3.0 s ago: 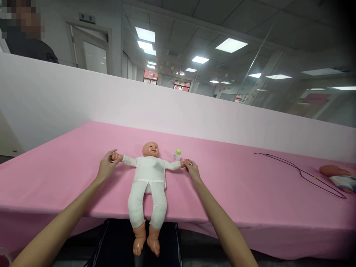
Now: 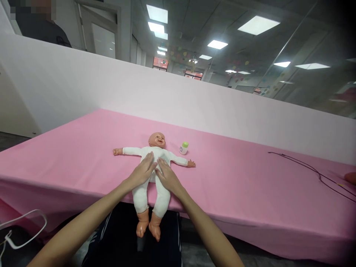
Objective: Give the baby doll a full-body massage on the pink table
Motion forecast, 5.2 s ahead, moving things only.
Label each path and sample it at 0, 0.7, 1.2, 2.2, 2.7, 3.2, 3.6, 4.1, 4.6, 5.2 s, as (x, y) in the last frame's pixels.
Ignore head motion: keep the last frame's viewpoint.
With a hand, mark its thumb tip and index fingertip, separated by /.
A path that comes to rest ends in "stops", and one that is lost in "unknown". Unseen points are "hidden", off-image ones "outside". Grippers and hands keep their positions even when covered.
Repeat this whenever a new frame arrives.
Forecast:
left hand: (158, 164)/(156, 153) (152, 165)/(148, 155) (160, 155)/(154, 147) (154, 156)/(146, 150) (163, 162)/(157, 153) (150, 161)/(145, 153) (164, 167)/(158, 155) (139, 173)/(142, 168) (141, 231)/(147, 222) (142, 160)/(144, 159)
right hand: (155, 169)/(156, 159) (158, 168)/(161, 157) (158, 156)/(160, 149) (162, 158)/(167, 152) (156, 163)/(154, 152) (162, 165)/(167, 157) (155, 166)/(155, 154) (181, 158)/(181, 154) (189, 159)/(190, 164) (166, 150)/(167, 156)

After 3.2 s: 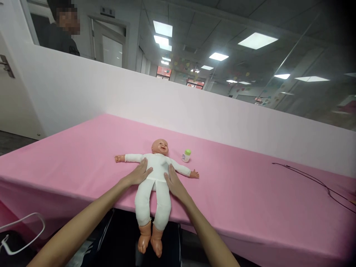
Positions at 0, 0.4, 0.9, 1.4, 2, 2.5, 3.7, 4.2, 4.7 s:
left hand: (152, 168)/(147, 159) (167, 175)/(160, 161) (141, 180)/(145, 174) (141, 243)/(148, 233) (145, 167)/(147, 166) (116, 217)/(118, 208) (115, 220)/(117, 212) (142, 172)/(145, 169) (120, 212)/(120, 205)
right hand: (165, 173)/(169, 164) (157, 173)/(157, 161) (184, 166)/(184, 162) (192, 167)/(193, 172) (169, 157)/(169, 164) (190, 155)/(193, 161) (190, 157)/(192, 163) (170, 155)/(172, 162) (188, 156)/(191, 163)

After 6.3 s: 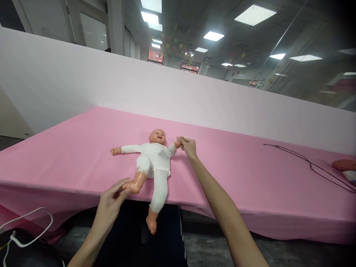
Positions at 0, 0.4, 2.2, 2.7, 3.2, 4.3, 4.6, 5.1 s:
left hand: (132, 187)/(133, 181) (127, 187)/(128, 182) (136, 227)/(137, 218) (121, 170)/(121, 165) (122, 151)/(117, 149) (132, 135)/(132, 139) (138, 137)/(137, 137) (147, 141)/(146, 138)
right hand: (177, 139)/(178, 145) (180, 137)/(180, 144) (189, 152)/(192, 155) (172, 208)/(169, 215) (176, 218)/(165, 209) (180, 203)/(178, 191) (173, 200)/(172, 188) (168, 188)/(167, 177)

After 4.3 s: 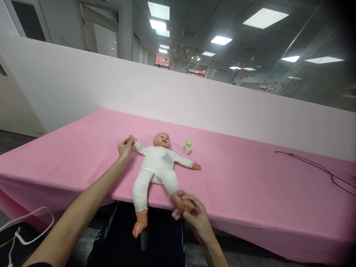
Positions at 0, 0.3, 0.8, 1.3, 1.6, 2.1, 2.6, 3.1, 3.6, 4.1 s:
left hand: (135, 138)/(135, 141) (140, 140)/(140, 139) (150, 144)/(149, 141) (155, 149)/(155, 146) (153, 147)/(153, 144) (151, 145)/(151, 144) (140, 141)/(140, 142) (156, 150)/(157, 150) (129, 141)/(129, 142) (154, 149)/(155, 148)
right hand: (181, 210)/(179, 198) (173, 206)/(173, 194) (169, 193)/(168, 182) (163, 179)/(163, 170) (161, 176)/(161, 168) (165, 195)/(165, 183) (166, 207)/(164, 194) (162, 171)/(162, 165) (168, 231)/(166, 215) (166, 169)/(165, 163)

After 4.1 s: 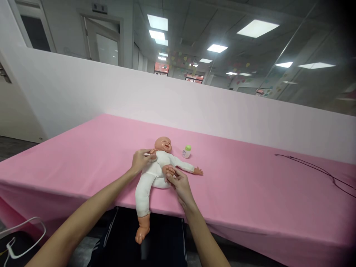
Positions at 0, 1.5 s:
left hand: (154, 153)/(155, 151) (127, 150)/(125, 155)
right hand: (166, 173)/(166, 167) (195, 242)/(176, 230)

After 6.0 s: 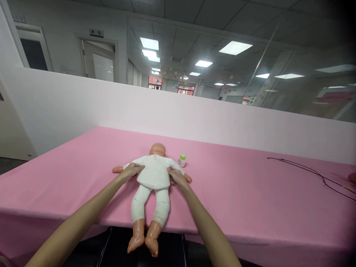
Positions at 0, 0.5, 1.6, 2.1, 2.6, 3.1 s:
right hand: (168, 166)/(168, 175) (163, 169)/(165, 164) (180, 158)/(178, 153) (160, 152)/(166, 141) (152, 145)/(152, 138) (160, 162)/(160, 164)

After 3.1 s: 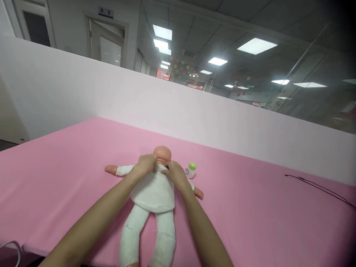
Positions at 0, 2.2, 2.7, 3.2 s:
left hand: (153, 169)/(153, 168) (165, 183)/(162, 183) (185, 177)/(181, 181) (183, 151)/(189, 160)

